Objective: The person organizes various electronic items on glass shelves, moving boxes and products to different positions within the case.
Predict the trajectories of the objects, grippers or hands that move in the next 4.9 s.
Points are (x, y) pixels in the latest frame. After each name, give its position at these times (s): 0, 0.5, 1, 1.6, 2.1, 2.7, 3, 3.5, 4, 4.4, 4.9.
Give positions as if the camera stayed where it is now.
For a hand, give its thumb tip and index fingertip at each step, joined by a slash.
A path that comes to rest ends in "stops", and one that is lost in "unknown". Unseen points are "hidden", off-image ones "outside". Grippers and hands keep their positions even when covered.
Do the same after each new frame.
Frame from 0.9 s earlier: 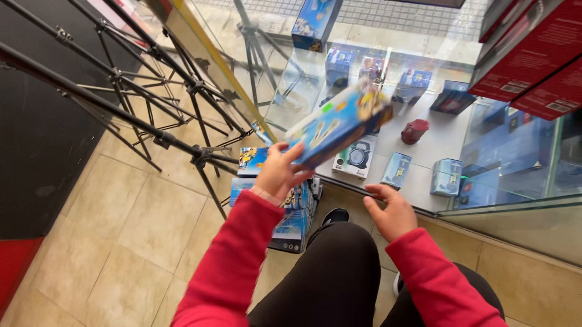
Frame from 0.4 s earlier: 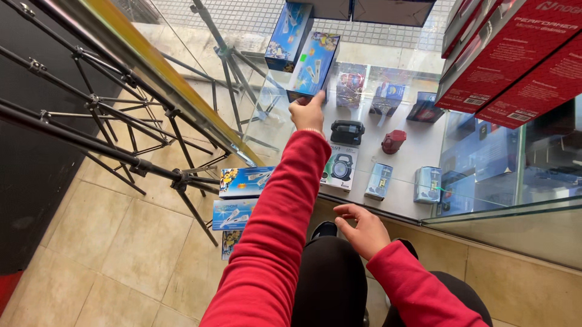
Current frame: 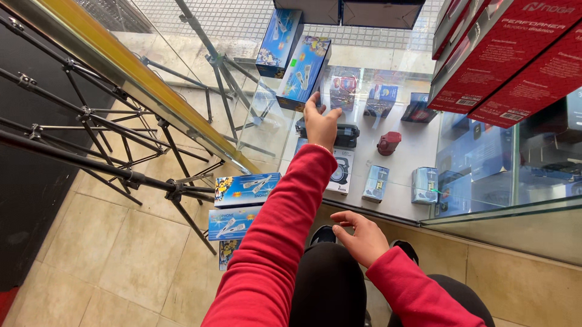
blue product box with green sticker: (304, 73) (305, 67) (307, 41) (307, 48) (307, 53) stops
blue product box with yellow cartoon print: (232, 223) (232, 223) (232, 223) (240, 228) (245, 238) (331, 107) (335, 87) (343, 68) (341, 43) (337, 60) (337, 60)
left hand: (338, 111)/(317, 96) (313, 106)/(310, 87) (324, 98)/(311, 67) (214, 231)/(205, 219) (216, 245)/(211, 245) (322, 133)/(303, 136) (340, 119)/(323, 124) (341, 110)/(352, 97) (342, 74)/(346, 71) (293, 177)/(305, 162) (236, 212)/(233, 176)
right hand: (335, 228)/(332, 218) (336, 228)/(331, 220) (334, 226)/(330, 219) (272, 260)/(275, 231) (276, 272)/(282, 231) (358, 208)/(372, 179) (351, 215)/(358, 187) (350, 214)/(355, 191) (352, 212)/(354, 190) (346, 219)/(352, 195) (321, 224)/(316, 210)

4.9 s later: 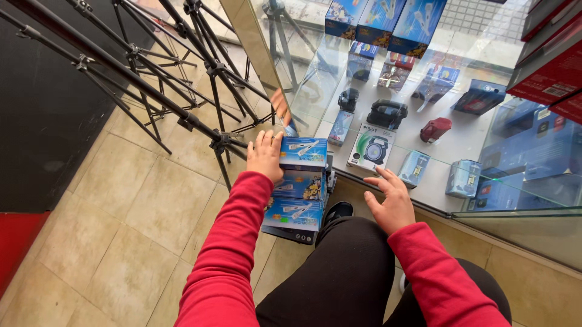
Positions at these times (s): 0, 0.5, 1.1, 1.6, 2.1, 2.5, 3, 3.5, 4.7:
blue product box with yellow cartoon print: (299, 153) (352, 152) (470, 91) (466, 33) (467, 18) (453, 41) stops
blue product box with yellow cartoon print: (296, 186) (296, 186) (296, 186) (296, 186) (296, 186) (296, 186) (287, 187) (293, 190) outside
left hand: (276, 170)/(279, 134) (342, 192)/(317, 148) (457, 145)/(442, 108) (448, 74)/(448, 46) (437, 67)/(446, 34) (293, 166)/(297, 154) (275, 185)/(262, 183) (259, 187)/(253, 183) (346, 33)/(340, 44)
right hand: (366, 193)/(364, 179) (385, 187)/(382, 173) (407, 185)/(410, 174) (411, 185)/(407, 173) (404, 182)/(400, 171) (375, 193)/(368, 181) (300, 209)/(313, 194) (319, 224)/(339, 192) (418, 188)/(453, 154)

